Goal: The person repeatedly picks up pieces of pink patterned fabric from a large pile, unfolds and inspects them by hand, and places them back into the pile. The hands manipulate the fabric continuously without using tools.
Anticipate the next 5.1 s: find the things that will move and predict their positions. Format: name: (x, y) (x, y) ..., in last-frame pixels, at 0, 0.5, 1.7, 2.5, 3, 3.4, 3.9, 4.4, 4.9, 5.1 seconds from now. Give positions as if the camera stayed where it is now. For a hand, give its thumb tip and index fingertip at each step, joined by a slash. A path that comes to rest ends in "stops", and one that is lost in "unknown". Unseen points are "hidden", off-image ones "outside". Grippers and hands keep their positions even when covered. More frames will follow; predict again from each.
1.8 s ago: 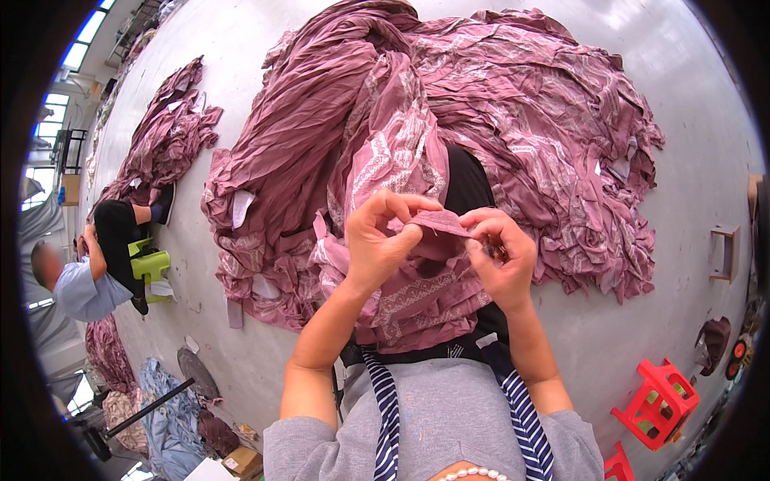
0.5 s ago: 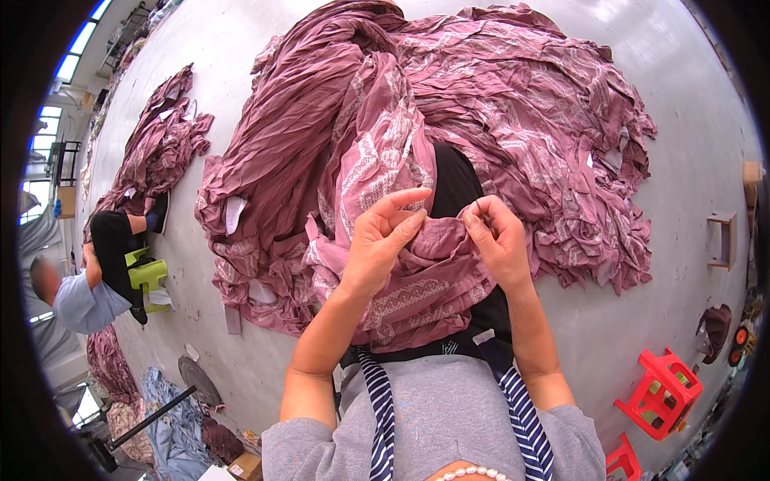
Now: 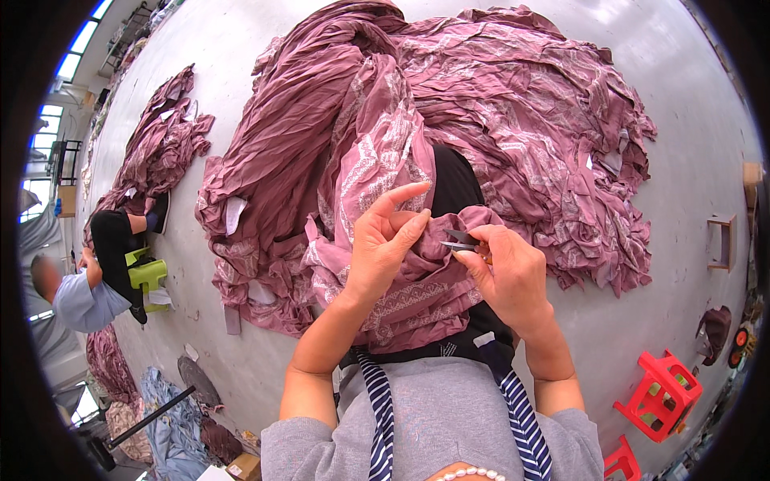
black thread snips: (462, 242) (457, 238) (456, 236) (491, 202) (543, 209) hidden hidden hidden (466, 289) (473, 262)
pink patterned garment: (403, 253) (402, 253) (400, 256) (388, 214) (255, 193) (306, 148) (306, 148) hidden hidden hidden
pink patterned garment: hidden hidden hidden hidden (521, 159) (537, 150) (555, 169) (420, 234) (409, 216) (405, 221)
left hand: (425, 217)/(422, 183) (434, 224)/(432, 187) (436, 222)/(436, 188) (353, 271)/(357, 253) (162, 271)/(150, 262) (236, 297)/(229, 288) (345, 237)/(348, 225) (261, 247)/(308, 225) (294, 239)/(284, 226) (346, 259)/(334, 238)
right hand: (457, 258)/(476, 236) (454, 252)/(475, 233) (455, 249)/(474, 228) (492, 208)/(501, 202) (537, 205)/(547, 210) (565, 213)/(577, 210) (550, 265)/(545, 246) (334, 409)/(304, 385) (460, 302)/(465, 279) (464, 281)/(473, 262)

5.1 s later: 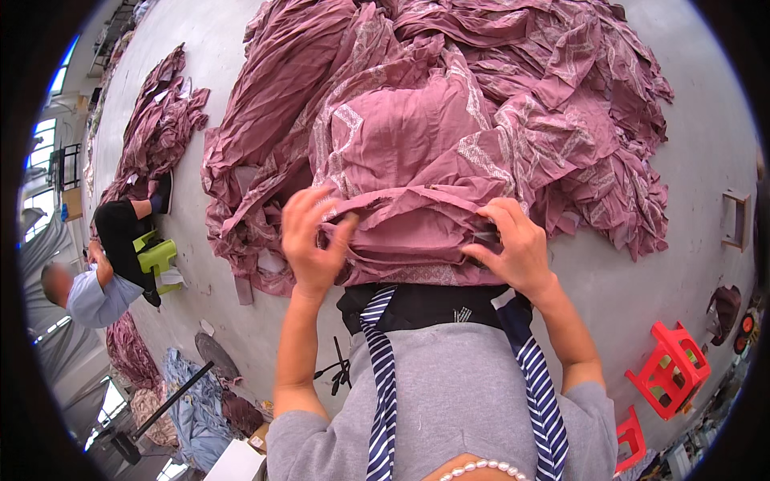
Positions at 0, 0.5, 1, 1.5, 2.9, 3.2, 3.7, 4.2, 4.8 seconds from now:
black thread snips: (486, 218) (506, 223) (496, 123) (454, 82) (383, 92) (429, 172) (342, 250) (450, 212) (496, 131)
pink patterned garment: (409, 174) (416, 174) (421, 168) (404, 169) (406, 175) (362, 167) (411, 169) (407, 186) (412, 178)
left hand: (348, 220)/(332, 197) (336, 210)/(343, 206) (424, 214)/(425, 199) (377, 191)/(388, 193) (357, 194)/(332, 161) (206, 210)/(229, 176) (243, 187)/(232, 184) (452, 137)/(452, 126) (478, 141)/(463, 123)
right hand: (477, 239)/(487, 217) (492, 222)/(497, 213) (472, 133)/(477, 137) (436, 92)/(445, 95) (357, 117)/(365, 123) (380, 196)/(382, 134) (363, 233)/(364, 224) (455, 197)/(450, 190) (465, 138)/(463, 132)

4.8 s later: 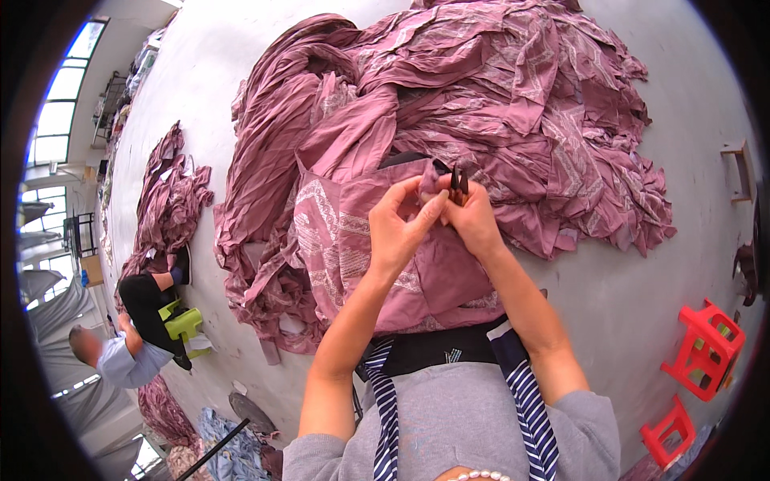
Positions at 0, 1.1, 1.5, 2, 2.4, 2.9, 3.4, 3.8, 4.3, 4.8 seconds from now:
black thread snips: (458, 182) (446, 198) (421, 229) (421, 232) (411, 282) (402, 294) (424, 246) (404, 232) (443, 225) (464, 205)
pink patterned garment: (391, 240) (371, 252) (363, 256) (358, 256) (358, 257) (361, 256) (352, 258) (352, 256) (350, 260) (370, 263)
left hand: (439, 198)/(427, 181) (406, 227)/(412, 215) (395, 236)/(405, 207) (380, 229)/(387, 200) (380, 225)/(391, 199) (396, 228)/(393, 203) (382, 222)/(382, 219) (389, 226)/(389, 223) (394, 228)/(393, 227) (375, 233)/(386, 230)
right hand: (430, 196)/(428, 189) (441, 211)/(454, 196) (419, 242)/(430, 214) (433, 242)/(431, 227) (424, 266)/(412, 257) (411, 281)/(409, 274) (409, 259)/(421, 234) (406, 244)/(419, 221) (427, 236)/(440, 209) (439, 207)/(447, 219)

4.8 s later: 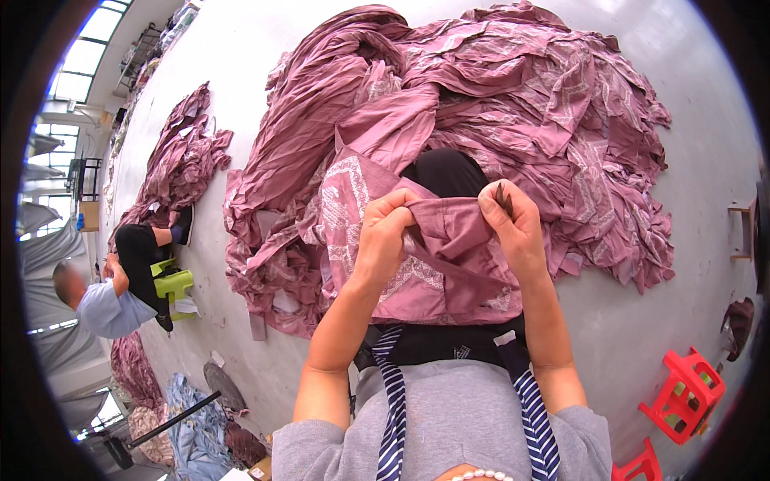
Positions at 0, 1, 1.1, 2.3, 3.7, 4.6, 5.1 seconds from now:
black thread snips: (503, 200) (482, 206) (483, 205) (528, 188) (475, 318) (496, 260) (496, 234)
pink patterned garment: (403, 240) (410, 234) (411, 233) (392, 238) (414, 269) (409, 283) (417, 280)
left hand: (412, 213)/(424, 212) (425, 201)/(440, 199) (425, 201)/(440, 199) (291, 183)/(301, 173) (439, 240)/(444, 224) (439, 251)/(458, 229) (444, 238)/(454, 233)
right hand: (481, 198)/(485, 211) (480, 215)/(494, 192) (480, 216)/(493, 193) (526, 193)/(531, 181) (481, 310)/(478, 291) (482, 266)/(479, 247) (485, 244)/(500, 224)

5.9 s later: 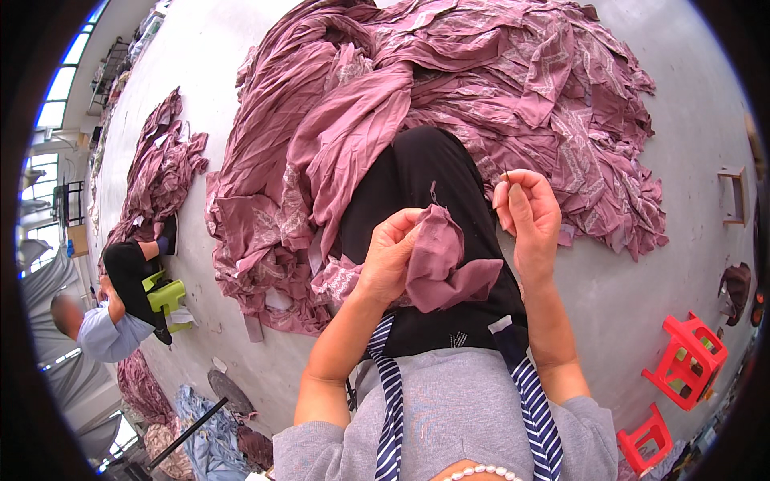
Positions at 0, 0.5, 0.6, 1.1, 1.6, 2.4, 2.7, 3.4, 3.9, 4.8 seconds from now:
black thread snips: (507, 179) (493, 216) (506, 205) (497, 205) (479, 221) (469, 226) (485, 216) (521, 197) (484, 177) (486, 57)
pink patterned garment: (409, 265) (409, 270) (409, 270) (414, 261) (416, 257) (415, 259) (414, 259) (355, 224) (334, 190) (322, 183)
left hand: (424, 220)/(433, 216) (422, 221)/(419, 220) (418, 219)/(415, 221) (414, 211)/(416, 215) (417, 203)/(417, 208) (419, 210)/(422, 217) (419, 209)/(422, 215) (339, 238)/(332, 218) (306, 208)/(297, 201) (256, 230)/(256, 231)
right hand: (504, 195)/(499, 184) (472, 223)/(477, 225) (482, 210)/(480, 218) (478, 206)/(486, 205) (474, 233)/(490, 210) (466, 238)/(481, 218) (479, 226)/(493, 206) (514, 202)/(520, 193) (478, 180)/(481, 179) (498, 65)/(486, 36)

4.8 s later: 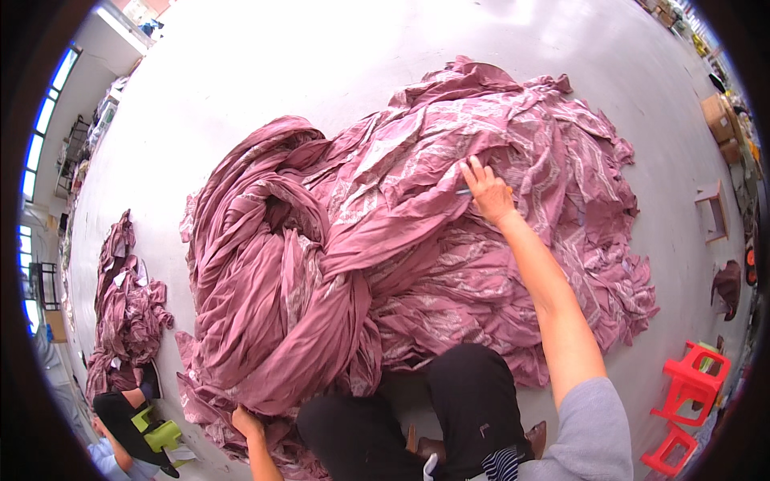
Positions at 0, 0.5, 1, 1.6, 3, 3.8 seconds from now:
black thread snips: (464, 191) hidden hidden (481, 136) (653, 253) outside
pink patterned garment: (301, 349) (303, 355) (312, 354) (309, 399) (279, 343) outside
pink patterned garment: (451, 150) (438, 167) (458, 221) (456, 185) (534, 259) outside
left hand: (245, 407)/(245, 406) (252, 398)/(252, 401) (251, 395)/(251, 396) (252, 399)/(254, 398) (264, 403)/(249, 391) (340, 468)/(379, 450)
right hand: (478, 196)/(463, 164) (480, 198)/(477, 193) (492, 276)/(481, 269) (478, 138)/(481, 123) (638, 252)/(632, 259) outside

